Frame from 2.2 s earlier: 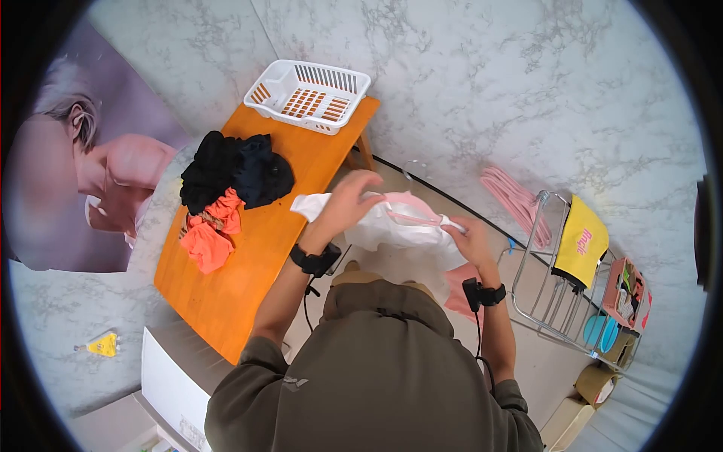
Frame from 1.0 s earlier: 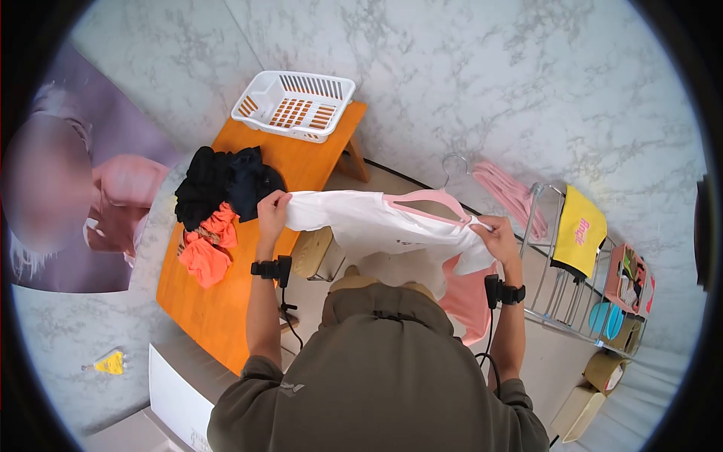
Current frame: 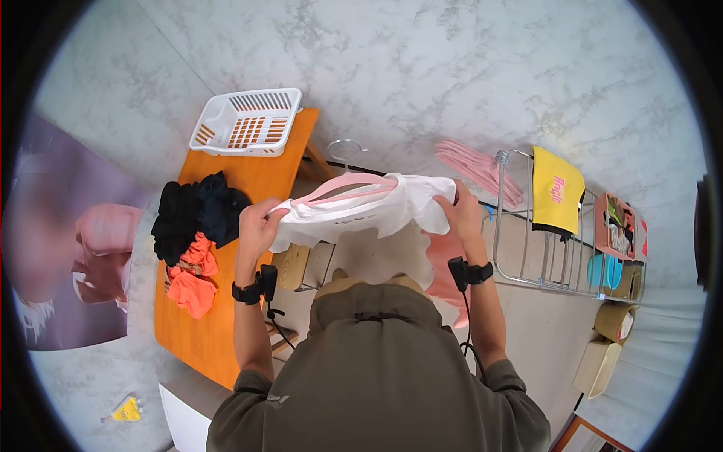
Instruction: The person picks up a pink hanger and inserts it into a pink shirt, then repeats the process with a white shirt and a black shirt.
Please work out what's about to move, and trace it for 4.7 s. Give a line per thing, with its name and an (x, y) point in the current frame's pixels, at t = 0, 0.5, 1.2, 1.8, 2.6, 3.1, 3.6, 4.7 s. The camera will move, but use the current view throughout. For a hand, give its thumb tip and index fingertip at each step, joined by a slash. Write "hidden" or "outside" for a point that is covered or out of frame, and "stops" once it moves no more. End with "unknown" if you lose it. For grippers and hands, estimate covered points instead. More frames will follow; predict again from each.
white printed T-shirt: (368, 212) (366, 218) (369, 223) (418, 208) (461, 243) (454, 258) (491, 253) (491, 253)
pink hanger: (350, 180) (336, 177) (373, 184) (418, 185) (473, 240) (463, 261) hidden hidden
pink shirt on a hanger: (445, 273) (445, 273) (445, 273) (462, 255) (452, 269) (462, 268) (469, 265) (469, 265)
left hand: (286, 210)/(281, 210) (272, 210)/(271, 210) (310, 205)/(306, 204) (375, 199)/(371, 200) (443, 239)/(444, 238) (441, 269)/(444, 261) (343, 247)/(342, 241) (174, 229)/(166, 226)
right hand: (440, 199)/(447, 182) (463, 191)/(458, 192) (442, 210)/(452, 193) (464, 260)/(465, 250) (463, 272)/(459, 267) (464, 268)/(461, 265) (421, 272)/(420, 269) (338, 251)/(339, 251)

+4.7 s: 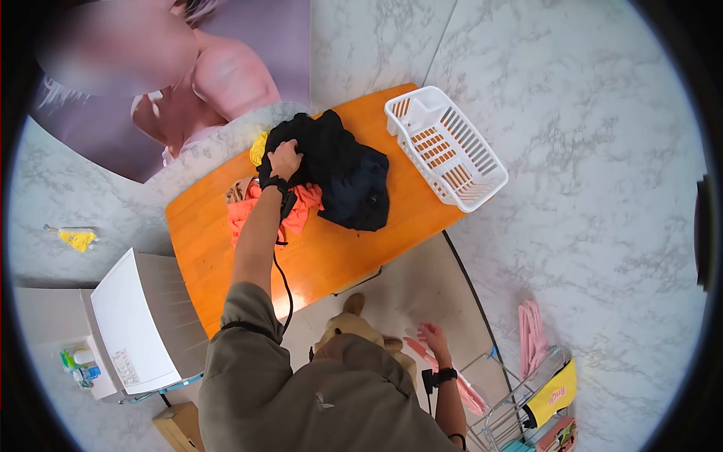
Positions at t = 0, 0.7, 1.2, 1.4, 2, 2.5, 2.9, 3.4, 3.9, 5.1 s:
black T-shirt with white logo: (305, 145) (305, 101) (393, 89) (477, 139) (475, 290) (534, 354) (532, 369) (531, 364) (539, 355) (515, 361)
left hand: (302, 160)/(295, 146) (268, 59)/(265, 62) (390, 18)/(382, 22) (495, 61)/(483, 59) (455, 218)/(467, 215) (534, 365)/(552, 345) (542, 362)/(544, 357) (543, 349)/(551, 346) (529, 303)/(536, 292) (545, 343)/(545, 344)
right hand: (421, 327)/(419, 324) (414, 295)/(411, 293) (411, 271)/(423, 250) (428, 246)/(437, 231) (526, 314)/(527, 302) (534, 362)/(545, 352) (531, 383)/(542, 369) (533, 378)/(550, 366) (547, 373)/(556, 360) (519, 382)/(526, 373)

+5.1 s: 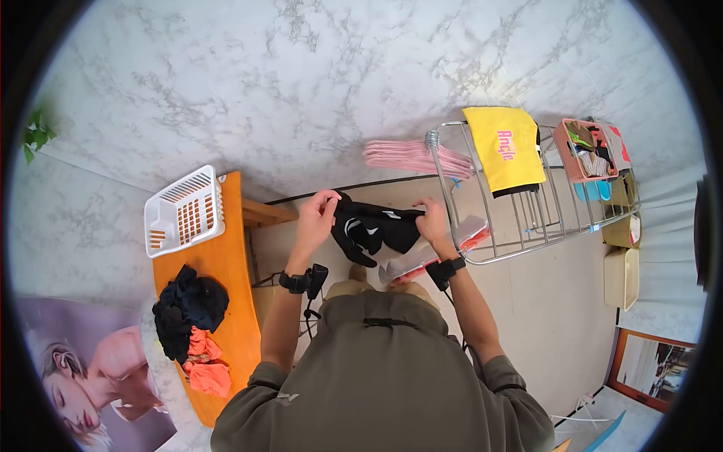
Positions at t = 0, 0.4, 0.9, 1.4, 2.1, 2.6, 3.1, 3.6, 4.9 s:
black T-shirt with white logo: (373, 226) (380, 221) (422, 224) (426, 234) (428, 245) (381, 232) (321, 246) (317, 262) (309, 280)
pink hanger: hidden hidden (419, 161) (436, 174) (356, 198) (306, 249) (287, 249) (290, 256) (277, 257)
left hand: (335, 200)/(338, 199) (344, 213)/(346, 210) (399, 165)/(402, 156) (409, 179)/(410, 173) (325, 220)/(325, 218) (272, 264)/(273, 263) (256, 272)/(255, 269) (268, 277)/(267, 277) (263, 271)/(261, 273)
right hand: (423, 216)/(416, 202) (417, 224)/(410, 220) (424, 238)/(422, 230) (434, 248)/(434, 243) (431, 231)/(428, 227) (377, 208)/(374, 204) (334, 206)/(332, 201) (295, 233)/(290, 228) (294, 247)/(280, 240)

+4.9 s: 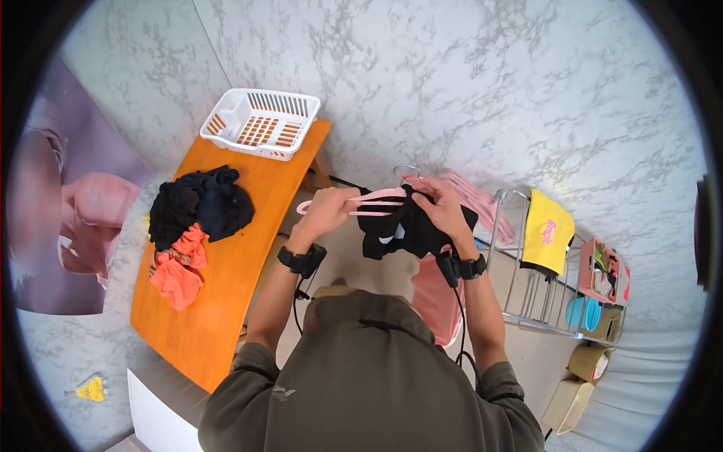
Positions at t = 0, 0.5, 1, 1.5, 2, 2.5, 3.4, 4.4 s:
pink hanger: (386, 195) (386, 187) (403, 174) (427, 193) (416, 214) (410, 202) (410, 207) (415, 217)
left hand: (357, 201)/(353, 202) (370, 182)/(370, 180) (395, 198)/(392, 180) (355, 203)/(361, 196) (334, 205)/(338, 201) (348, 189)/(357, 183) (340, 190)/(345, 185) (384, 208)/(382, 198)
right hand: (413, 195)/(406, 182) (410, 188)/(409, 187) (433, 176)/(427, 178) (455, 195)/(452, 196) (445, 209)/(446, 210) (430, 204)/(431, 205) (432, 209)/(434, 210) (435, 217)/(432, 214)

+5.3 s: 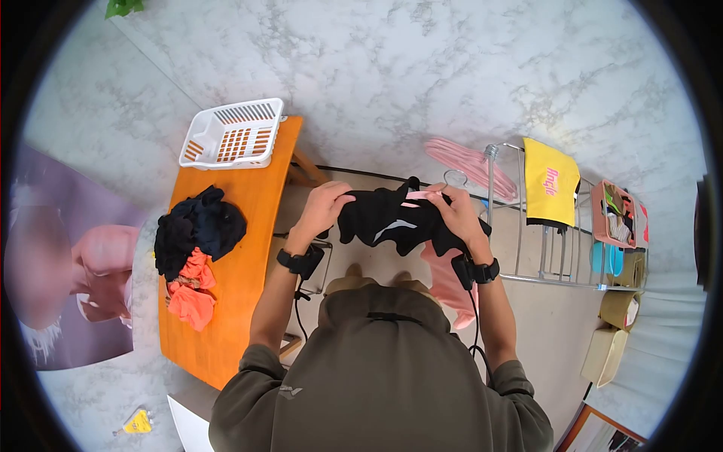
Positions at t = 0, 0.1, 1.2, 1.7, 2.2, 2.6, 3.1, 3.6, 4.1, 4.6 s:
black T-shirt with white logo: (395, 221) (394, 217) (372, 190) (371, 192) (354, 197) (350, 200) (362, 201) (367, 204) (367, 200) (372, 207)
pink hanger: (420, 195) (419, 191) (356, 152) (342, 142) (360, 151) (363, 155) (361, 152) (375, 157) (370, 152) (376, 168)
left hand: (352, 200)/(350, 192) (345, 193)/(340, 187) (287, 182)/(284, 187) (263, 185)/(261, 191) (277, 190)/(278, 192) (281, 190)/(278, 196) (281, 193)/(280, 199) (294, 198)/(295, 200) (295, 198)/(295, 202) (294, 203)/(294, 207)
right hand: (430, 196)/(429, 191) (438, 197)/(440, 184) (458, 184)/(457, 187) (482, 162)/(480, 178) (444, 164)/(450, 151) (419, 169)/(419, 155) (450, 174)/(459, 161) (451, 169)/(465, 167) (462, 168)/(467, 163) (467, 172)/(465, 169)

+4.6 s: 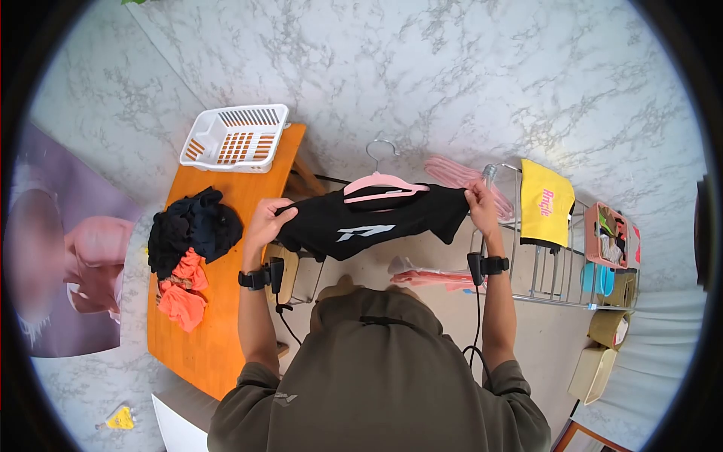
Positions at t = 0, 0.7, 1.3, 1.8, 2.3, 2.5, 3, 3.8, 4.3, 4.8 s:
black T-shirt with white logo: (373, 220) (376, 225) (376, 213) (375, 211) (380, 218) (379, 223) (380, 226) (390, 218) (388, 217) (404, 225)
pink hanger: (380, 182) (402, 178) (425, 178) (440, 177) (424, 192) (422, 201) (414, 199) (410, 185) (390, 183) (412, 204)
left hand: (297, 212)/(296, 215) (301, 195)/(299, 185) (289, 192)/(290, 190) (280, 206)/(280, 201) (319, 193)/(324, 201) (327, 212)/(329, 220) (324, 202)/(323, 214) (316, 190)/(311, 186) (352, 196)/(346, 192) (381, 208)/(377, 203)
right hand: (467, 191)/(465, 188) (435, 195)/(435, 193) (454, 195)/(458, 191) (466, 189)/(469, 186) (454, 195)/(459, 189) (451, 203)/(456, 197) (445, 206)/(450, 201) (443, 199)/(446, 197) (454, 201)/(454, 194) (468, 230)/(473, 220)

